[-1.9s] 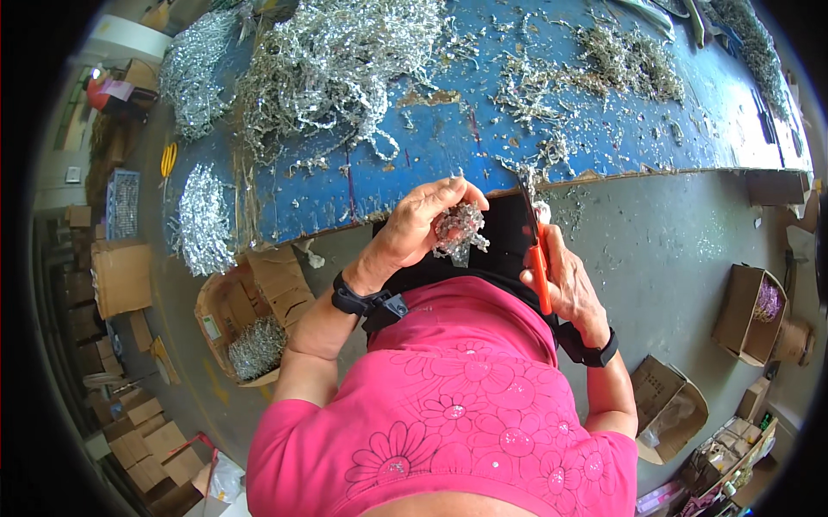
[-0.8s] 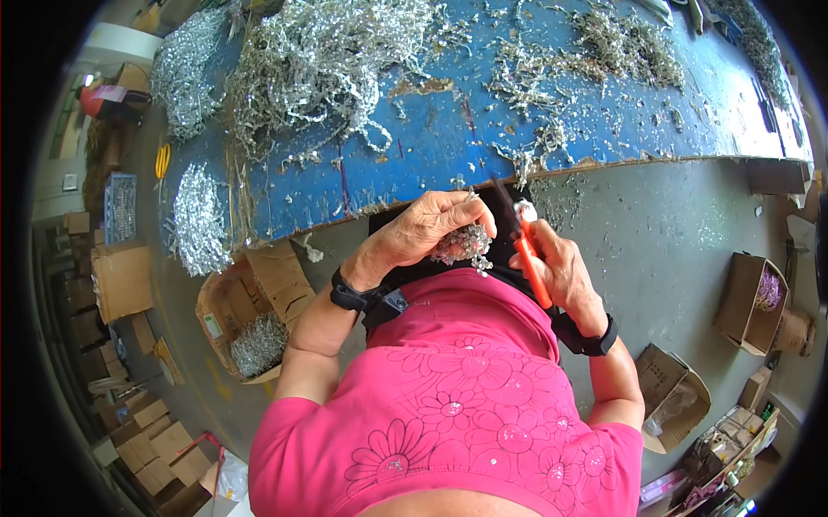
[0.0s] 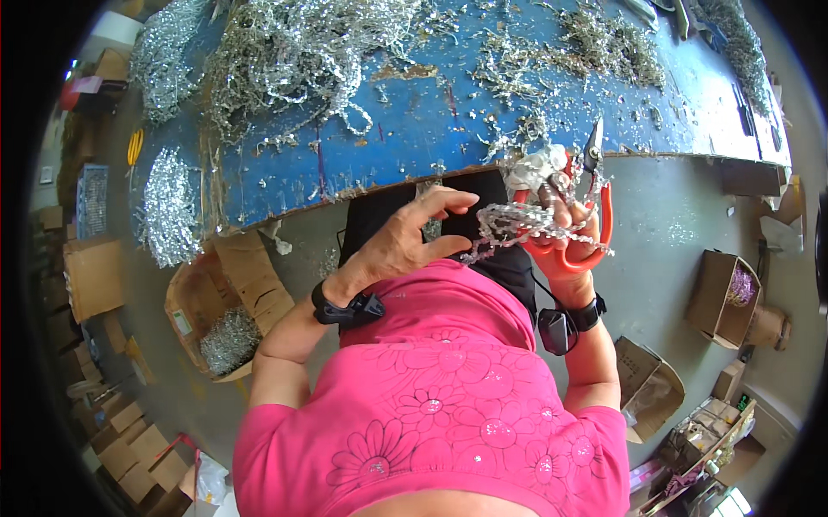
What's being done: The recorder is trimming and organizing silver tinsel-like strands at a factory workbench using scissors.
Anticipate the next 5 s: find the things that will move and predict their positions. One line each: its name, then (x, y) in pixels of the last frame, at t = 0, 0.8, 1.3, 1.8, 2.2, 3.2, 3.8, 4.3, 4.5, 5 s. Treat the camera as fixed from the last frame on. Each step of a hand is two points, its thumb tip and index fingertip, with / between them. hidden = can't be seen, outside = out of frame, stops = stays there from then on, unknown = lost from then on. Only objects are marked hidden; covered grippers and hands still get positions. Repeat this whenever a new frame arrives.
red-handled scissors: (582, 200) (594, 186) (602, 202) (621, 186) (633, 185) (637, 207) (614, 199) (596, 168) (593, 172) (579, 171)
small silver tinsel bundle: (524, 225) (155, 278) (174, 323) (213, 391) (257, 421) hidden (160, 189) hidden hidden hidden
large tangled silver tinsel heap: (308, 54) (308, 54) (308, 54) (308, 54) (308, 54) (308, 54) (308, 54) (308, 54) (302, 24) (293, 32)
left hand: (467, 239)/(476, 199) (151, 295)/(145, 283) (138, 338)/(136, 323) (187, 393)/(189, 385) (234, 425)/(237, 420) (335, 436)/(336, 439) (177, 180)/(174, 178) (214, 107)/(201, 96) (229, 78)/(221, 69) (261, 164)/(260, 137)
right hand: (572, 200)/(556, 182) (580, 187)/(565, 166) (591, 197)/(576, 177) (603, 184)/(584, 173) (619, 188)/(603, 169) (655, 208)/(618, 192) (616, 211)/(593, 174) (599, 187)/(567, 154) (588, 194)/(559, 175) (577, 193)/(552, 157)

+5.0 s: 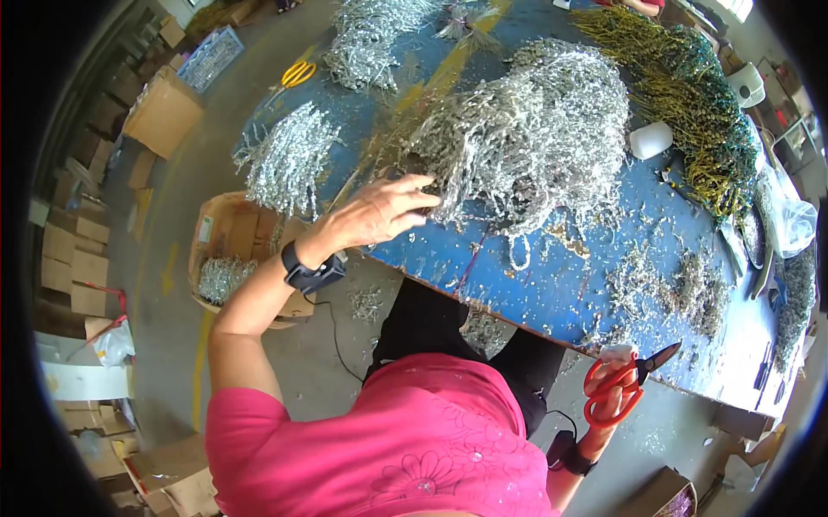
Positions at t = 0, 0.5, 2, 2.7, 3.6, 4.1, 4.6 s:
red-handled scissors: (626, 380) (617, 382) (644, 328) stops
large tangled silver tinsel heap: (524, 140) (528, 142) (546, 171) (556, 169) (538, 154) (544, 145) (527, 162)
long silver tinsel bundle: hidden hidden hidden hidden (681, 424) (643, 365) (557, 348)
left hand: (418, 213)/(433, 192) (444, 138)/(432, 97) (460, 224)/(448, 206) (525, 238)/(544, 201) (469, 144)/(483, 117) (514, 156)/(562, 162) (554, 349)/(572, 333)
right hand: (617, 394)/(614, 358) (614, 394)/(606, 356) (637, 325)/(656, 306) (594, 261)/(594, 237) (737, 405)/(743, 376) (633, 366)/(646, 348) (540, 343)/(544, 339)

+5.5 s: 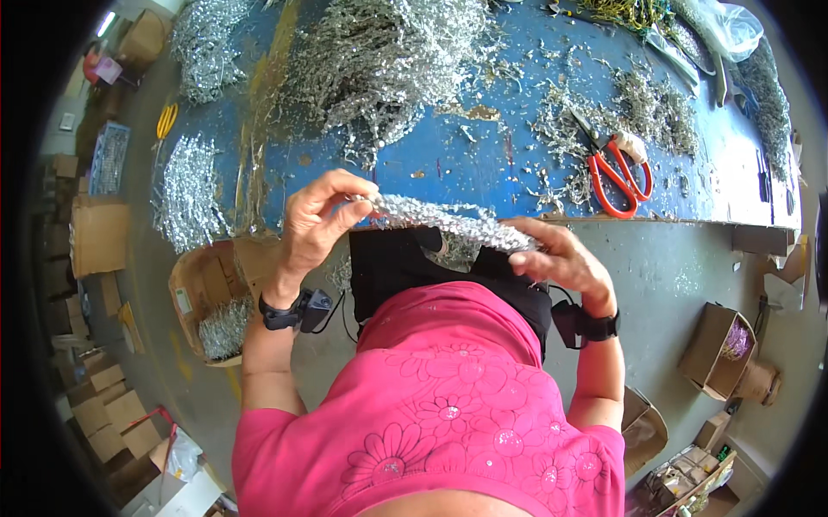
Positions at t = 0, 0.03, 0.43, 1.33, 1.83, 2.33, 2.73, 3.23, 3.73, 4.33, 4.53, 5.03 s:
red-handled scissors: (609, 165) (609, 165) (609, 165) (609, 165) (606, 165) (639, 219) (548, 268) (559, 274) (556, 274) (552, 283) stops
long silver tinsel bundle: (446, 221) (447, 222) (449, 180) (448, 187) (469, 183) (460, 178) (486, 202) (494, 216) (502, 224) (506, 224) stops
left hand: (376, 206)/(378, 189) (375, 210)/(376, 195) (370, 192)/(370, 181) (358, 202)/(357, 194) (475, 198)/(485, 165) (507, 176)/(500, 174) (527, 179)/(521, 198) (541, 206)/(533, 221) (547, 215)/(529, 231) (533, 216)/(519, 225) (529, 221)/(516, 229) (534, 228)/(523, 236)
right hand: (503, 259)/(492, 231) (512, 255)/(500, 223) (525, 201)/(525, 158) (571, 194)/(581, 166) (619, 183)/(630, 160) (622, 237)/(630, 213) (521, 318)/(554, 241) (527, 321)/(563, 244) (534, 290)/(558, 267) (521, 313)/(552, 262) (519, 314)/(553, 259) (524, 293)/(549, 267)

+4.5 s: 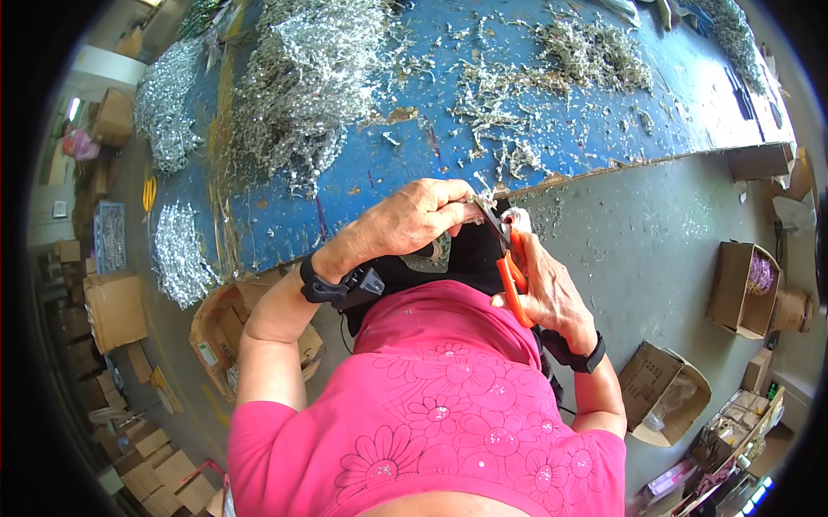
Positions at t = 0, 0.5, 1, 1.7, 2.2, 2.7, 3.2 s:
left hand: (471, 207)/(462, 218) (476, 212)/(471, 223) (471, 213)/(468, 223) (472, 216)/(471, 218) (456, 192)/(469, 195) (457, 198)/(465, 198) (451, 197)/(468, 190)
right hand: (486, 302)/(516, 238) (492, 280)/(515, 248) (486, 298)/(513, 244) (493, 274)/(519, 242) (494, 277)/(512, 237) (480, 289)/(513, 245) (502, 261)/(521, 245)

